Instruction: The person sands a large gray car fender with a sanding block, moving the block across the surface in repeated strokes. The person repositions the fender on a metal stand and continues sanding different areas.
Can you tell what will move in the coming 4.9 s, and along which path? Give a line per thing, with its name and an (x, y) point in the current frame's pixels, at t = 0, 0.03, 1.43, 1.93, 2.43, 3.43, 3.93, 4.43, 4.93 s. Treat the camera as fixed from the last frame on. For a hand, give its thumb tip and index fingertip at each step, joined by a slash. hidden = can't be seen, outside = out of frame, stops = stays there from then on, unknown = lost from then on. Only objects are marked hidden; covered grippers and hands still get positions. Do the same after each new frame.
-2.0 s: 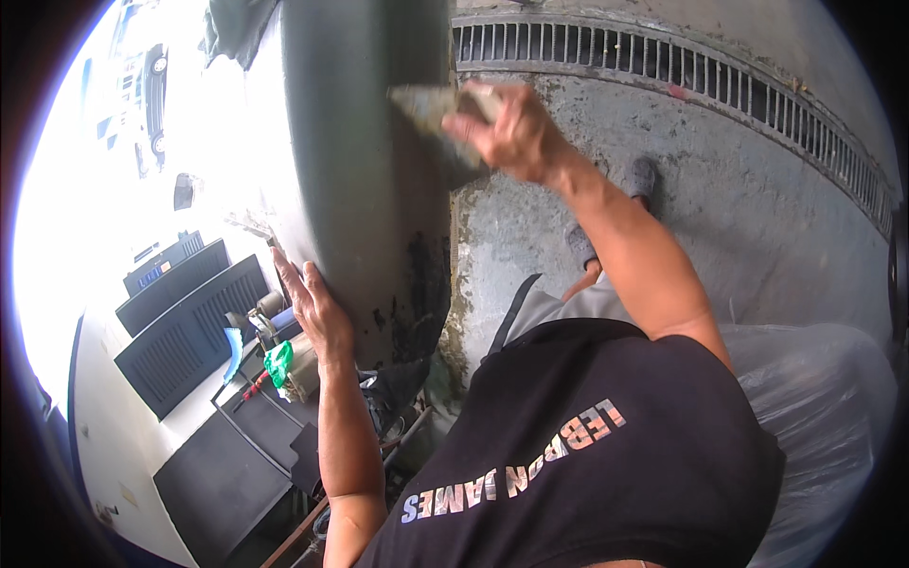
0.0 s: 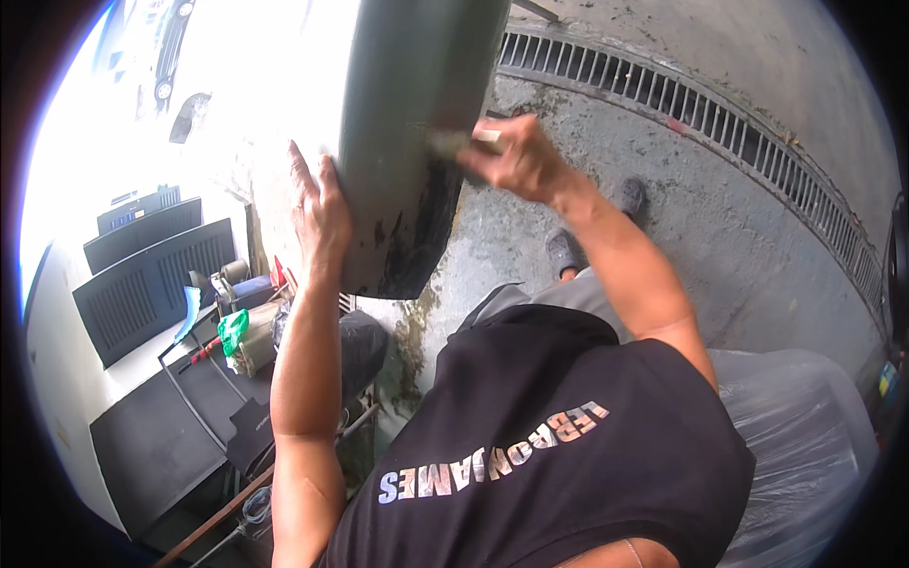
flat metal putty scraper: (463, 145) (461, 158) (457, 168) (455, 164) (463, 157) (454, 179) (438, 223) (449, 178) (440, 203)
left hand: (324, 160)/(287, 145) (323, 159)/(287, 144) (337, 170)/(332, 145) (332, 172)/(326, 142) (326, 149)/(289, 137) (329, 147)/(290, 130) (323, 153)/(283, 137) (329, 148)/(285, 134) (335, 142)/(286, 136)
right hand: (465, 151)/(475, 144) (463, 160)/(473, 153) (464, 159)/(473, 150) (464, 147)/(471, 138) (472, 153)/(475, 150) (459, 188)/(470, 178) (450, 209)/(470, 201) (454, 197)/(456, 188) (445, 202)/(444, 190)

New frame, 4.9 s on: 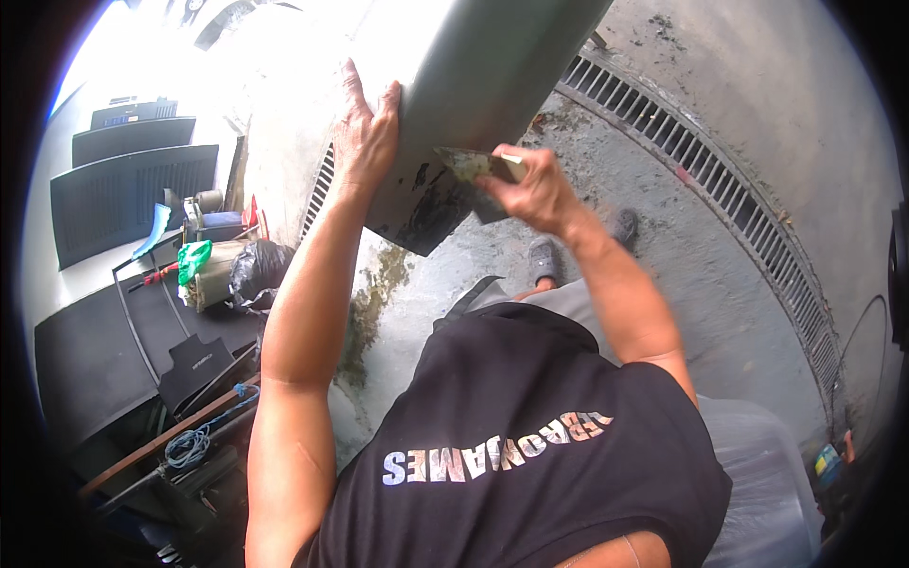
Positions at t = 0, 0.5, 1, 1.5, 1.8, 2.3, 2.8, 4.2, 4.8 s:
flat metal putty scraper: (480, 176) (465, 194) (503, 169) (471, 125) (430, 154) (414, 162) (425, 158) (470, 156) (567, 94)
left hand: (394, 85)/(340, 64) (401, 93)/(358, 67) (400, 85)/(344, 72) (355, 146)/(349, 135) (354, 172)/(352, 171) (359, 161)/(362, 160) (360, 156)/(367, 150) (365, 147)/(364, 144) (347, 251)/(354, 245)
right hand: (486, 176)/(487, 164) (477, 189)/(474, 179) (497, 174)/(508, 167) (478, 133)/(481, 119) (457, 126)/(454, 132) (425, 118)/(419, 132) (433, 127)/(429, 134) (482, 151)/(483, 137) (565, 95)/(573, 93)

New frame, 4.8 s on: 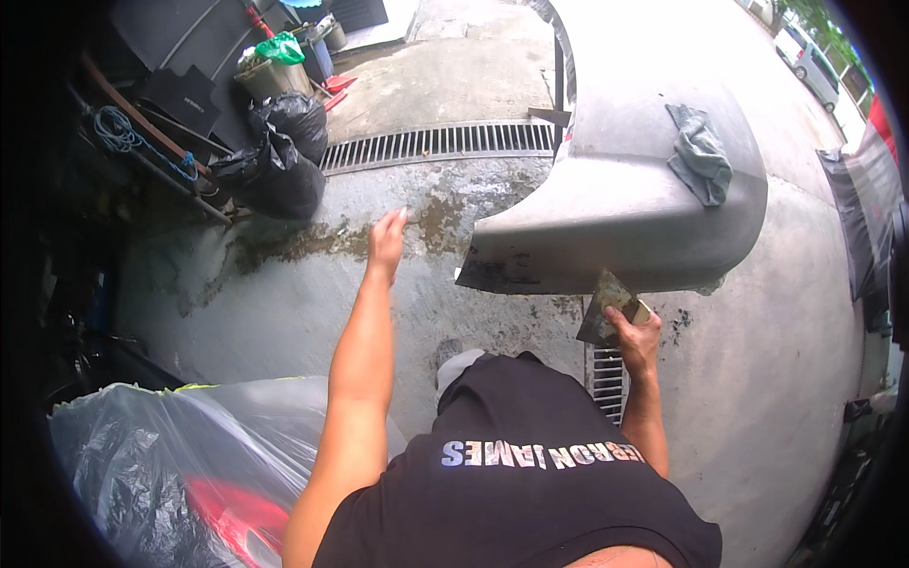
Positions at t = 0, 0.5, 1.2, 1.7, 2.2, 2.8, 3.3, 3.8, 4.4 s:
flat metal putty scraper: (611, 308) (605, 280) (592, 227) (523, 230) (499, 255) (617, 340) (644, 406) (530, 177) (540, 231)
left hand: (410, 217)/(412, 218) (437, 394)/(433, 392) (422, 355)/(416, 353) (389, 349)/(386, 350) (388, 306)/(386, 307) (409, 274)/(408, 276) (468, 298)/(465, 298) (372, 328)/(370, 330) (381, 352)/(380, 356)
right hand: (611, 308)/(613, 310) (617, 286)/(624, 274) (601, 217)/(605, 207) (521, 212)/(531, 198) (509, 236)/(530, 230) (634, 345)/(638, 350) (647, 409)/(654, 405) (558, 204)/(535, 182) (556, 261)/(537, 240)

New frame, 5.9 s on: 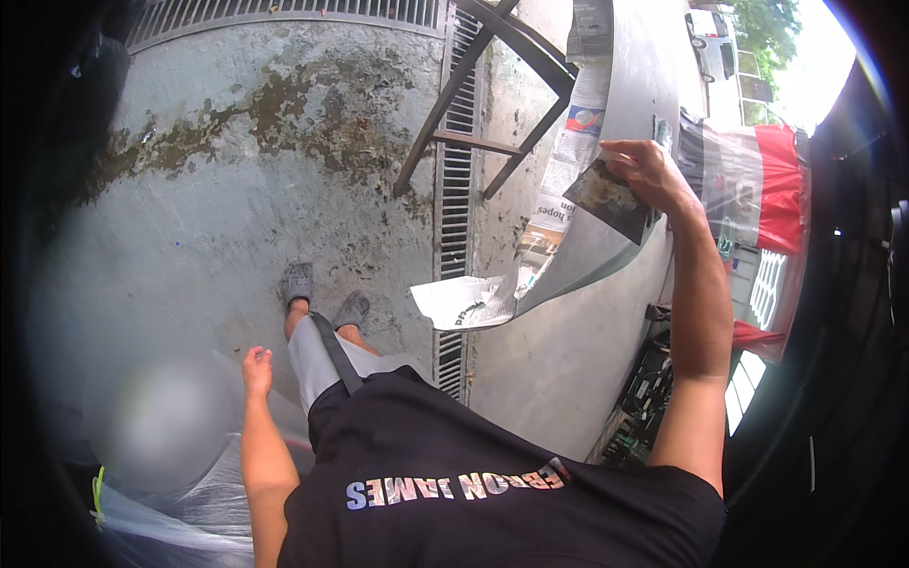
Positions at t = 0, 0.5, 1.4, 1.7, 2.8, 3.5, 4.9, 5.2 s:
flat metal putty scraper: (614, 196) (598, 231) (553, 296) (563, 301) (555, 289) (570, 321) (535, 303) (517, 313)
left hand: (267, 351)/(261, 348) (270, 339)/(264, 337) (256, 320)/(250, 316) (253, 326)/(248, 322) (270, 340)/(264, 337) (242, 318)/(235, 314) (224, 351)/(212, 344) (232, 366)/(220, 361)
right hand: (610, 169)/(602, 150) (592, 196)/(580, 175) (573, 260)/(574, 232) (573, 264)/(567, 239) (541, 247)/(531, 235) (596, 303)/(594, 295) (552, 294)/(564, 283) (525, 303)/(538, 293)

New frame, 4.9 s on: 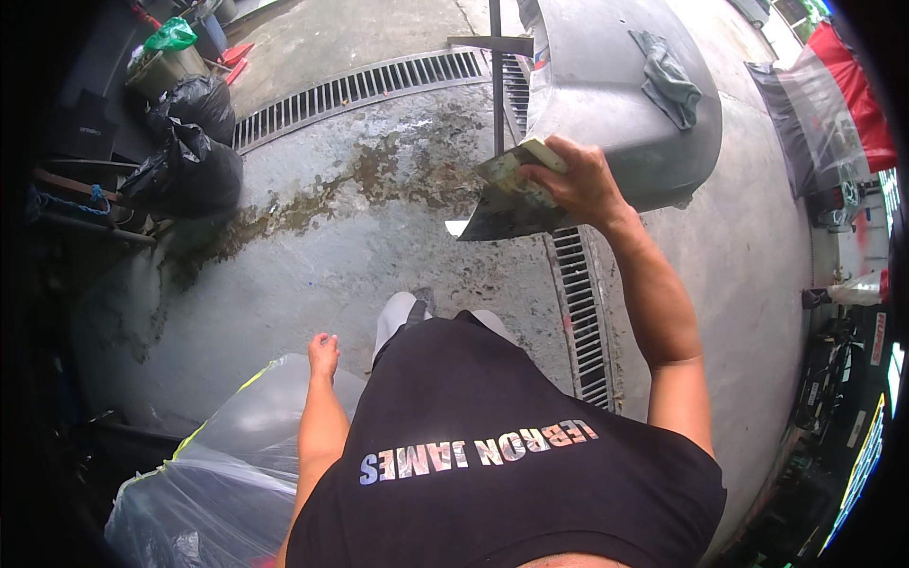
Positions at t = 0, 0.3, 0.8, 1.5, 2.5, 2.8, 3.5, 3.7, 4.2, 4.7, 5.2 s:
flat metal putty scraper: (520, 179) (514, 198) (528, 220) (564, 279) (512, 227) (523, 231) (516, 223) (519, 218) (526, 219) (545, 216) (538, 207)
left hand: (335, 337)/(328, 336) (341, 350)/(333, 350) (341, 349)/(333, 348) (426, 126)/(417, 134) (528, 119)/(506, 119) (527, 117)/(503, 117) (517, 110)/(497, 111) (521, 112)/(501, 114) (523, 115)/(502, 119) stops
right hand: (528, 163)/(541, 155) (516, 186)/(525, 173) (541, 210)/(546, 203) (575, 275)/(577, 260) (526, 228)/(527, 237) (530, 225)/(532, 233) (528, 226)/(528, 231) (524, 220)/(525, 230) (533, 220)/(534, 227) (531, 216)/(534, 223) (534, 211)/(538, 219)

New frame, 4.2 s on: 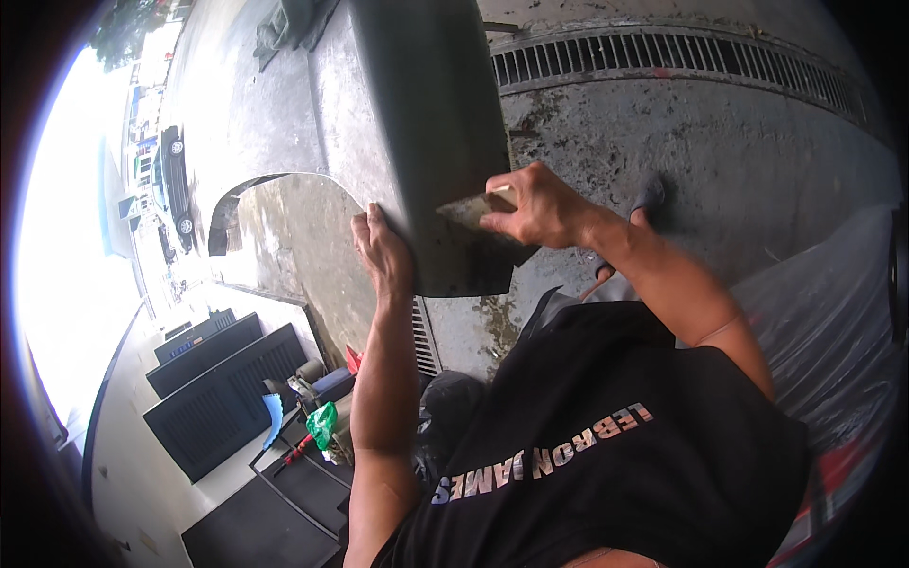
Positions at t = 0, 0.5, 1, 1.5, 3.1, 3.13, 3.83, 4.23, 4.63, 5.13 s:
flat metal putty scraper: (481, 219) (480, 190) (467, 203) (467, 244) (473, 213) (474, 226) (476, 230) (468, 191) (569, 176) (518, 149)
left hand: (367, 205)/(382, 216) (369, 204)/(381, 214) (370, 203)/(383, 213) (370, 203)/(383, 213) (371, 209)/(388, 212) (371, 207)/(388, 210) (371, 203)/(388, 208) (369, 205)/(386, 207) (366, 207)/(377, 211) (361, 198)/(329, 191)
right hand: (482, 212)/(495, 202) (476, 215)/(491, 202) (469, 214)/(484, 198) (471, 235)/(479, 219) (482, 236)/(494, 222) (481, 235)/(492, 221) (481, 235)/(493, 219) (472, 235)/(482, 219) (560, 166)/(565, 157) (512, 147)/(510, 138)

